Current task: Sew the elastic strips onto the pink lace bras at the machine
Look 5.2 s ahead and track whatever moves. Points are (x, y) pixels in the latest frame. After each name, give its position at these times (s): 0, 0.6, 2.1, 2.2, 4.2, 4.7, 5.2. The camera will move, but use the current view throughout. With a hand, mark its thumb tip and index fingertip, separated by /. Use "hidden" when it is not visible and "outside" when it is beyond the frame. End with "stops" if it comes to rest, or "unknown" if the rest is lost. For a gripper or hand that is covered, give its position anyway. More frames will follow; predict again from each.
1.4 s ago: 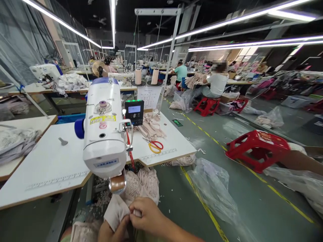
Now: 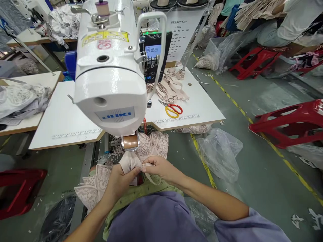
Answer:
pink lace bra: (141, 155) (138, 157) (132, 146) (132, 146) (150, 145) (149, 145) (142, 145)
left hand: (141, 167)/(139, 173) (128, 171)/(130, 162) (131, 156)/(135, 139) (132, 156)/(135, 139) (134, 152)/(131, 137) (135, 152)/(132, 137) (136, 154)/(120, 138)
right hand: (141, 170)/(143, 171) (144, 163)/(143, 162) (137, 138)/(135, 139) (137, 138)/(134, 139) unknown

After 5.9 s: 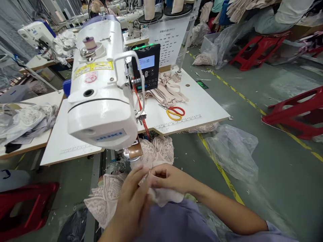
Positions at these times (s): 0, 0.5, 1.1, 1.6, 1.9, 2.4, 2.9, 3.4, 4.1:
pink lace bra: (154, 161) (146, 164) (147, 161) (148, 161) (141, 166) (139, 167) (138, 169) (137, 167) (133, 170)
red and yellow scissors: (173, 112) (173, 112) (173, 112) (170, 114) (184, 131) (156, 181) (163, 186) (152, 185) (176, 166)
left hand: (146, 192)/(153, 177) (140, 173)/(141, 183) (139, 172)/(142, 183) (136, 169)/(138, 181) (129, 172)/(134, 180) (131, 171)/(136, 182) (129, 176)/(130, 186) (128, 174)/(132, 183) (123, 175)/(128, 183)
right hand: (150, 182)/(151, 187) (148, 173)/(141, 169) (142, 177)/(141, 179) (173, 114)/(172, 111) (184, 138)/(184, 134) (162, 188)/(154, 175) (167, 191)/(158, 181) (155, 192)/(147, 178) (170, 165)/(167, 157)

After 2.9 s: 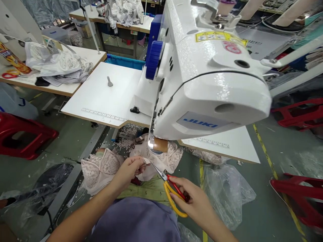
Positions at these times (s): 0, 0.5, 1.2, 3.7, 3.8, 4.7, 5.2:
pink lace bra: (156, 160) (156, 158) (152, 159) (154, 152) (154, 152) (154, 150) (160, 148)
red and yellow scissors: (171, 188) (160, 180) (189, 176) hidden hidden (216, 122) (216, 122)
left hand: (145, 161)/(143, 171) (145, 159)/(144, 169) (142, 158)/(140, 167) (151, 159)/(157, 143) (151, 160)/(156, 144) (149, 159)/(154, 140) (152, 158)/(156, 141)
right hand: (173, 193)/(168, 180) (161, 188)/(157, 172) (186, 173)/(183, 164) unknown

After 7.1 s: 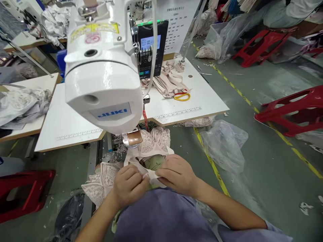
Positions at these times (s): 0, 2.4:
pink lace bra: (150, 151) (142, 152)
left hand: (146, 176)/(150, 182) (126, 152)/(129, 149)
right hand: (158, 174)/(157, 175) (147, 150)/(149, 144)

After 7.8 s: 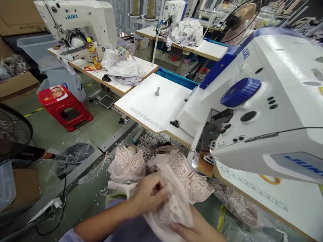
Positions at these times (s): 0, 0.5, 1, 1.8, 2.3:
pink lace bra: (169, 212) (213, 214) (213, 214) (212, 214) (216, 215)
pink elastic strip: hidden hidden hidden (259, 144) (265, 154)
left hand: (173, 197)/(168, 197) (213, 186)/(201, 188) unknown
right hand: (172, 226)/(164, 201) (251, 176)/(250, 179) (252, 132)/(256, 133) (254, 152)/(255, 152) (268, 153)/(261, 153)

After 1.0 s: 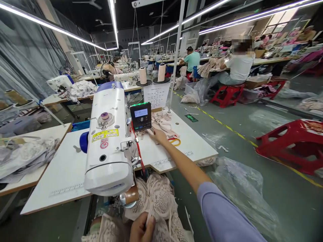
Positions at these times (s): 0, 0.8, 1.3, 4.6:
pink lace bra: (168, 241) outside outside (140, 227)
pink elastic strip: hidden (158, 138) (161, 144) hidden
right hand: (151, 135)/(153, 133) (160, 145)/(162, 143) (160, 144)/(161, 144) unknown

